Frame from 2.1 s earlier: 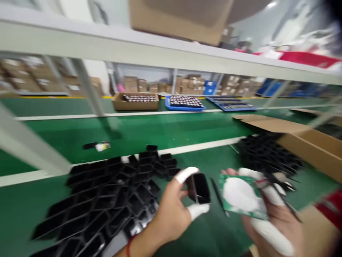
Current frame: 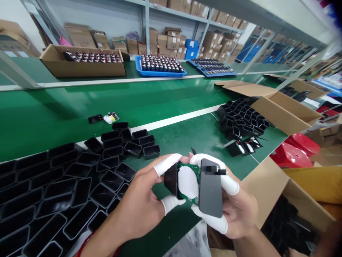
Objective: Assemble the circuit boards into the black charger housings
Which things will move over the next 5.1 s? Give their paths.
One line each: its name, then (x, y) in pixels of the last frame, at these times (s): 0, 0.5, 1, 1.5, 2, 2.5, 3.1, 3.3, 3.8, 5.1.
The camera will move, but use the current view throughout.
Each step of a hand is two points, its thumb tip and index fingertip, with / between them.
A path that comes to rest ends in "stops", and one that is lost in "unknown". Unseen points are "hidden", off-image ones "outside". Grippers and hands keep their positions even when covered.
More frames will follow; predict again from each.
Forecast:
black charger housing: (172, 179) (171, 180) (170, 176) (174, 175) (177, 179) (179, 176) (178, 176) (176, 176) (189, 172) (158, 169)
green circuit board with wired plug cover: (190, 183) (187, 182) (183, 176) (185, 174) (188, 175) (192, 171) (189, 174) (188, 169) (187, 155) (161, 154)
circuit board with white and yellow components: (111, 118) (111, 118) (111, 118) (111, 118) (111, 118) (111, 118) (111, 118) (111, 118) (111, 118) (190, 100)
left hand: (185, 192)/(189, 159) (183, 193)/(188, 162) (186, 194)/(181, 157) (188, 189)/(180, 156) (186, 191)/(185, 159) (184, 190)/(182, 156) (181, 186)/(182, 156) (178, 185)/(184, 157) (183, 183)/(180, 161) (155, 159)/(161, 151)
right hand: (194, 206)/(203, 169) (193, 207)/(201, 170) (190, 211)/(199, 150) (185, 183)/(183, 158) (181, 187)/(187, 160) (186, 173)/(179, 163) (191, 171)/(180, 162) (181, 169)/(176, 167) (198, 169)/(189, 168) (189, 97)/(190, 95)

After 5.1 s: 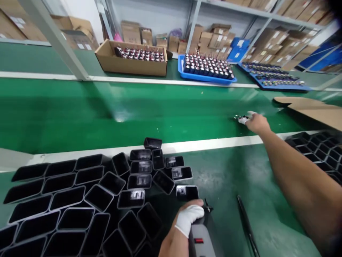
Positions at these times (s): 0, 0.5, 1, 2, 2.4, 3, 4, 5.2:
black charger housing: (201, 241) outside outside outside outside outside outside outside
green circuit board with wired plug cover: (206, 208) hidden hidden hidden hidden hidden outside hidden
circuit board with white and yellow components: (245, 119) (216, 185) stops
black tweezers: (247, 225) (247, 225) (240, 210) hidden hidden hidden outside outside
left hand: (195, 212)/(206, 205) outside/(238, 249) outside outside outside outside outside outside
right hand: (241, 114)/(243, 111) (212, 185)/(213, 165) (260, 242)/(253, 229) unknown

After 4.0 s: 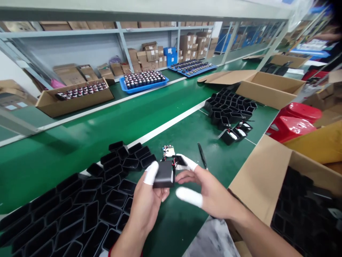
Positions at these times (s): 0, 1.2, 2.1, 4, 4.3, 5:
black charger housing: (163, 174) (173, 188) stops
green circuit board with wired plug cover: (177, 162) (235, 175) (194, 188) (186, 189) stops
left hand: (159, 161)/(165, 167) (178, 206)/(179, 181) (189, 209)/(171, 172) (189, 203)/(176, 166) (189, 203)/(177, 168) (184, 198)/(178, 169)
right hand: (182, 188)/(177, 157) (240, 172)/(250, 170) (202, 214)/(211, 144) (197, 212)/(200, 171) (195, 206)/(197, 171) (192, 210)/(190, 169)

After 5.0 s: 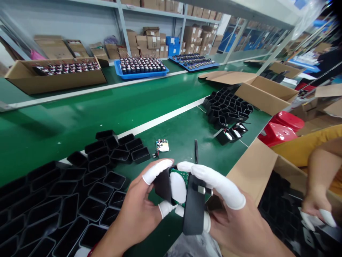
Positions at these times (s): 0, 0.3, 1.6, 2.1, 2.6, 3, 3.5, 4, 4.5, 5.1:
black charger housing: (164, 185) (165, 188) (165, 185) (162, 186) (161, 185) (160, 186) (162, 189) (161, 189) (163, 192) (163, 191)
green circuit board with wired plug cover: (181, 188) (182, 192) (185, 192) (176, 189) (177, 187) (174, 188) (175, 193) stops
left hand: (176, 196)/(173, 165) (175, 200)/(176, 168) (182, 208)/(171, 167) (180, 205)/(171, 166) (182, 208)/(171, 166) stops
right hand: (185, 211)/(190, 168) (189, 206)/(186, 166) (200, 226)/(211, 177) (188, 217)/(191, 180) (189, 216)/(192, 173) (189, 215)/(197, 177) (191, 225)/(187, 184) (186, 220)/(192, 183) (188, 222)/(193, 189) (186, 216)/(195, 185)

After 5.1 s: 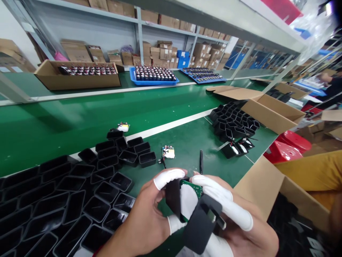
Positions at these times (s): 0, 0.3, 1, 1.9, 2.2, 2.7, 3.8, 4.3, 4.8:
black charger housing: (174, 197) (174, 197) (175, 190) (184, 187) (186, 192) (190, 192) (163, 193) (168, 198) (172, 199)
green circuit board with wired plug cover: (190, 201) (189, 199) (181, 193) (198, 182) (193, 176) (199, 178) (177, 182) (182, 188) (184, 189)
black tweezers: (201, 161) (201, 161) (201, 161) (201, 161) (201, 161) (201, 161) (201, 161) (227, 222) (222, 224)
left hand: (190, 220)/(184, 178) (189, 217)/(187, 177) (183, 202)/(183, 172) (180, 197)/(179, 166) (188, 200)/(183, 173) (193, 202)/(185, 175) (172, 198)/(167, 170) (173, 208)/(174, 175) (179, 213)/(180, 182)
right hand: (197, 226)/(212, 193) (194, 226)/(204, 192) (181, 195)/(185, 161) (188, 194)/(186, 182) (194, 183)/(186, 183) (201, 185)/(190, 182) (199, 165)/(202, 166) (202, 219)/(210, 216) (192, 217)/(206, 217)

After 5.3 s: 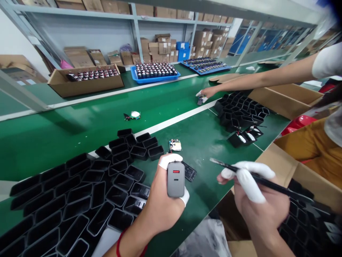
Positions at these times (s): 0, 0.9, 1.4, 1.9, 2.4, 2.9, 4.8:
black charger housing: (176, 179) (185, 178) (191, 190) (178, 173) (173, 173) (179, 176) (180, 184)
green circuit board with wired plug cover: (189, 171) (209, 173) (209, 192) (250, 175) (201, 169) (204, 165) hidden
black tweezers: (265, 183) (227, 159) stops
left hand: (182, 189)/(182, 161) (199, 199)/(184, 160) (182, 189)/(190, 170) (179, 178)/(176, 160) (195, 180)/(180, 156) (197, 188)/(182, 156) (193, 199)/(191, 162)
right hand: (234, 172)/(236, 169) (195, 168)/(185, 163) (204, 179)/(200, 170) (264, 156)/(244, 159) (216, 157)/(201, 157) (218, 164)/(202, 161) unknown

